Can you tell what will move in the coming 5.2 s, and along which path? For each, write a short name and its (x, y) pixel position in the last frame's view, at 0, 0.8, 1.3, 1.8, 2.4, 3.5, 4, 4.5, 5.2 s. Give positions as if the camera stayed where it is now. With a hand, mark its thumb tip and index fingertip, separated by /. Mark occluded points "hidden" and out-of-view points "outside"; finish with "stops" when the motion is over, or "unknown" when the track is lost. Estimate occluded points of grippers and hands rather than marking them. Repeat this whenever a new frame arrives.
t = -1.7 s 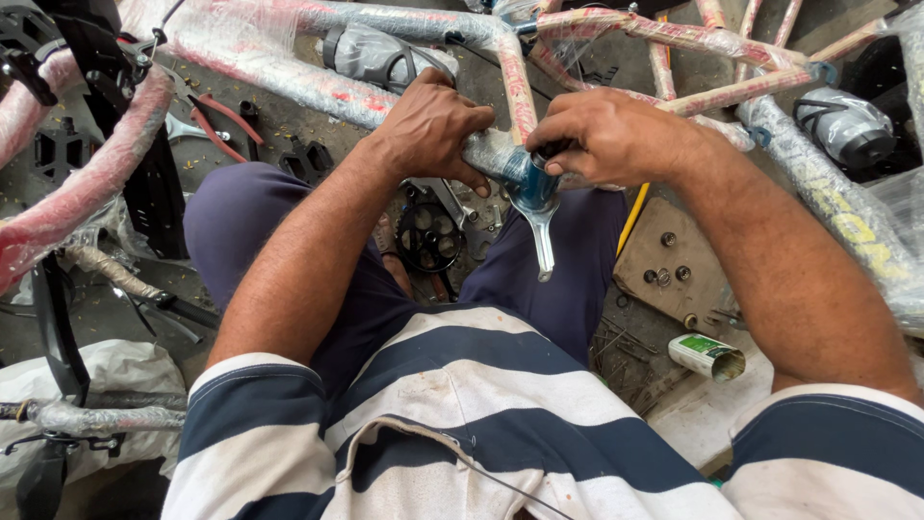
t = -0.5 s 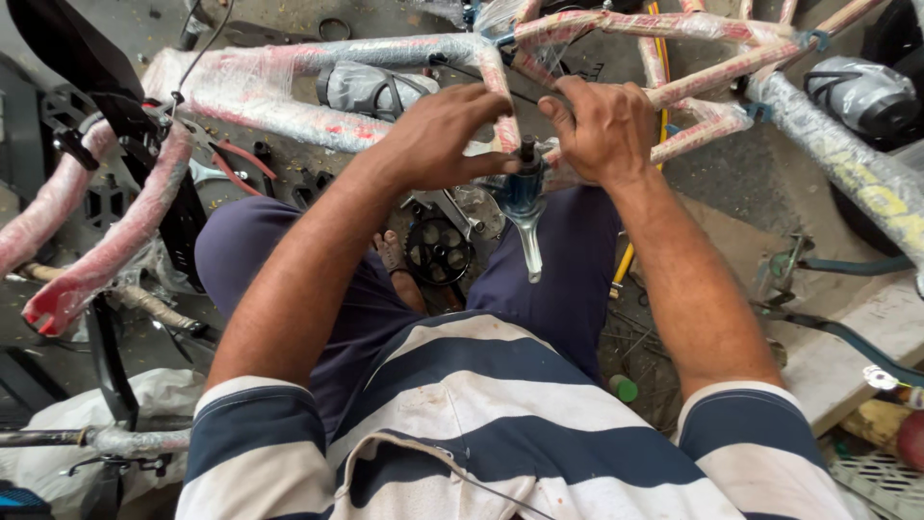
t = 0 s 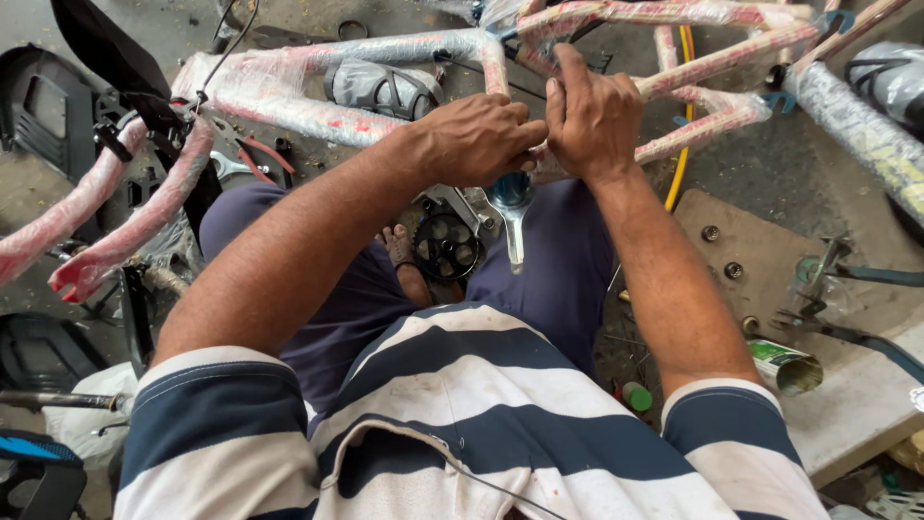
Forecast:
left hand: (534, 165)/(523, 143) (531, 168)/(509, 144) (539, 154)/(506, 137) (529, 177)/(522, 139) (527, 181)/(515, 141) (521, 169)/(537, 146) (537, 162)/(500, 138) (519, 170)/(521, 139) (530, 165)/(512, 136)

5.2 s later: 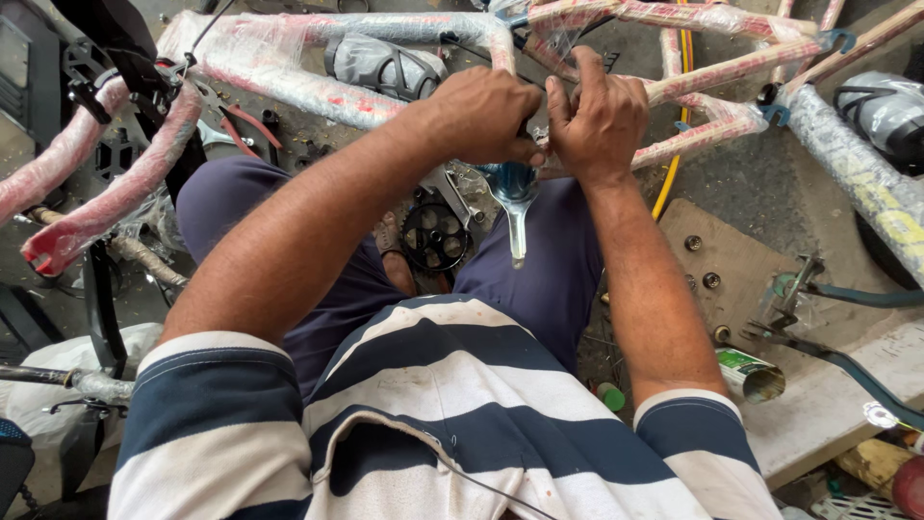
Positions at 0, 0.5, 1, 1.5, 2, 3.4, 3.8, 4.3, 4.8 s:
dark bottom bracket cup on axle: hidden hidden (524, 147) (528, 144) hidden (521, 138) (509, 135) (514, 137) (517, 139)
left hand: (533, 163)/(516, 132) (530, 160)/(520, 131) (531, 167)/(552, 136) (533, 158)/(542, 148) (532, 156)/(533, 136) (450, 171)/(488, 102) (439, 136)/(479, 111) (437, 141)/(477, 109) (441, 146)/(475, 110)
right hand: (550, 76)/(578, 50) (550, 76)/(578, 50) (551, 76)/(580, 47) (552, 76)/(581, 46) (556, 75)/(579, 46) (526, 152)/(522, 93) (495, 156)/(499, 88) (488, 146)/(517, 81) (499, 160)/(524, 94)

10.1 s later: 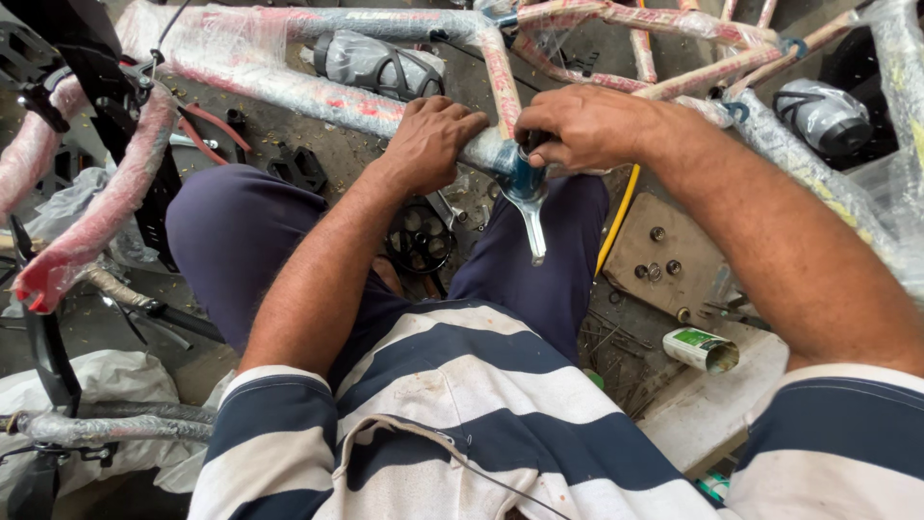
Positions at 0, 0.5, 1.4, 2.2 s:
right hand: (533, 168)/(519, 138) (524, 162)/(520, 132) (521, 147)/(555, 135) (564, 186)/(601, 145)

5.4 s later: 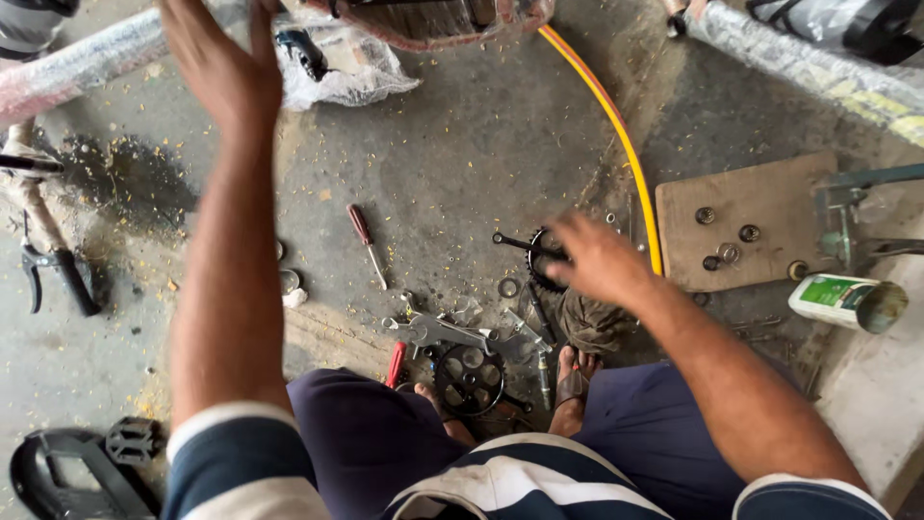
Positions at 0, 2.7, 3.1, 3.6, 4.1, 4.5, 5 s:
grey wrapped bicycle frame with yellow lettering: (830, 79) (379, 349) (357, 335) (382, 329) (319, 442) stops
dirty brown rag: (595, 321) (595, 321) (595, 321) (588, 327) (508, 419) (575, 477) (538, 406)
left hand: (246, 2)/outside (372, 436)/(290, 449) (336, 421)/(268, 411) (350, 419)/(228, 436) (520, 420)/(494, 382) (570, 479)/(580, 450) (569, 474)/(554, 423)
right hand: (546, 275)/(545, 218) (592, 356)/(626, 324) (581, 392)/(580, 344) (579, 339)/(593, 326) outside/(522, 426) outside/(599, 439) (642, 466)/(601, 382)

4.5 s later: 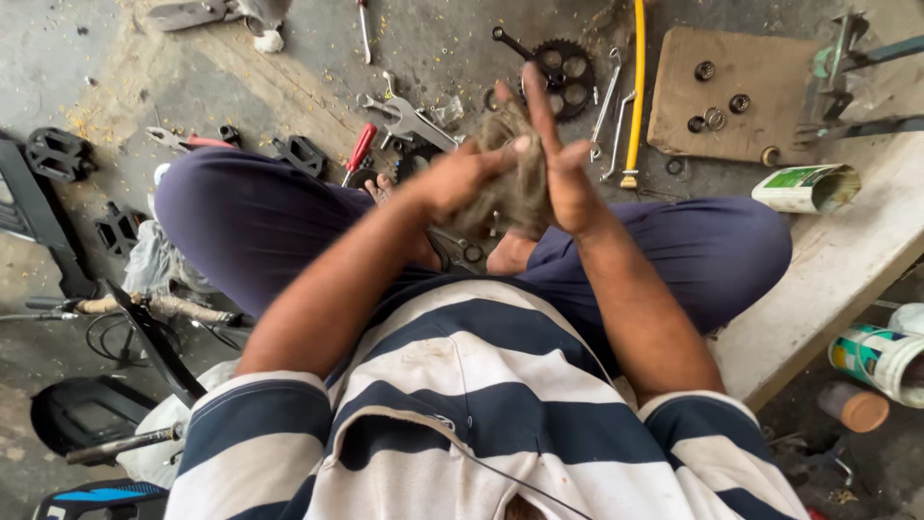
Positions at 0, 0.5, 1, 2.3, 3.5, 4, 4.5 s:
dirty brown rag: (508, 176) (490, 125) (579, 110) (548, 103) (493, 112) stops
silver metal spindle: (495, 205) (495, 205) (495, 205) hidden (489, 215) (483, 216) (464, 139)
left hand: (505, 134)/(520, 135) (503, 157)/(501, 128) (416, 113)/(489, 62) (494, 131)/(495, 90) (466, 127)/(451, 126) (461, 130)/(452, 128) (471, 145)/(466, 150)
right hand: (598, 147)/(543, 70) (576, 111)/(557, 65) (610, 90)/(593, 61) (540, 91)/(579, 53) (477, 186)/(494, 184) (469, 198)/(489, 197) (468, 152)/(461, 139)

